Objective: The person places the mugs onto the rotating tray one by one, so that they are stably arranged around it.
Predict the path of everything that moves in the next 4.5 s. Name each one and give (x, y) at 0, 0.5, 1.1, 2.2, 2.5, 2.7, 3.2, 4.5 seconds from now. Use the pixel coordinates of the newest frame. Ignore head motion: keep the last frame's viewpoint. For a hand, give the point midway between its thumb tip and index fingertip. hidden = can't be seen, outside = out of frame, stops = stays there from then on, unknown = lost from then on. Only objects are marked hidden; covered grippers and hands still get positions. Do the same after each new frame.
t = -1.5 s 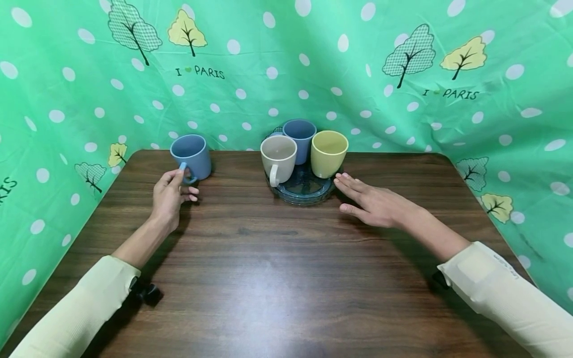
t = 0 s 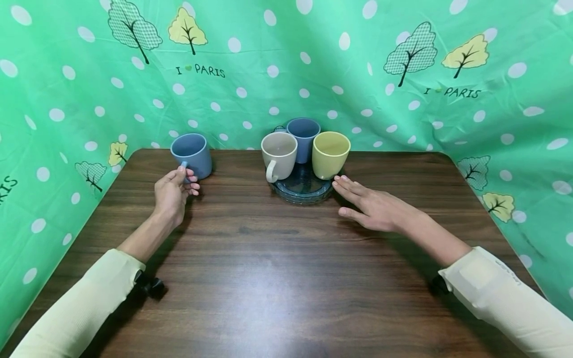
light blue mug: (192, 156) (192, 154) (196, 155) (216, 169) (219, 171) (220, 172) (224, 174) (254, 180)
left hand: (196, 168) (198, 168) (198, 172) (212, 190) (213, 192) (213, 193) (216, 196) (240, 205)

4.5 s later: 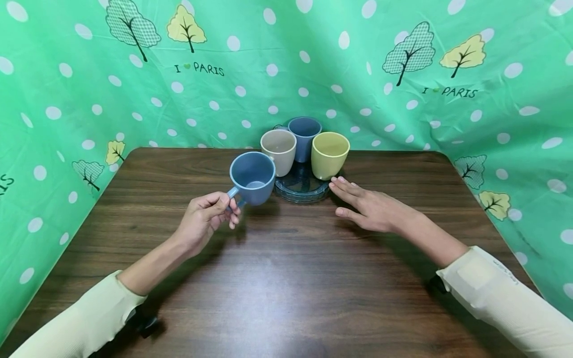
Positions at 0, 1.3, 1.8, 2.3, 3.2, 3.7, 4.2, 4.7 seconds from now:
light blue mug: (253, 178) (273, 173) (282, 169) (293, 169) (299, 167) (303, 167) stops
left hand: (240, 203) (259, 198) (272, 195) (286, 194) (301, 191) (304, 190) (297, 183) (287, 178)

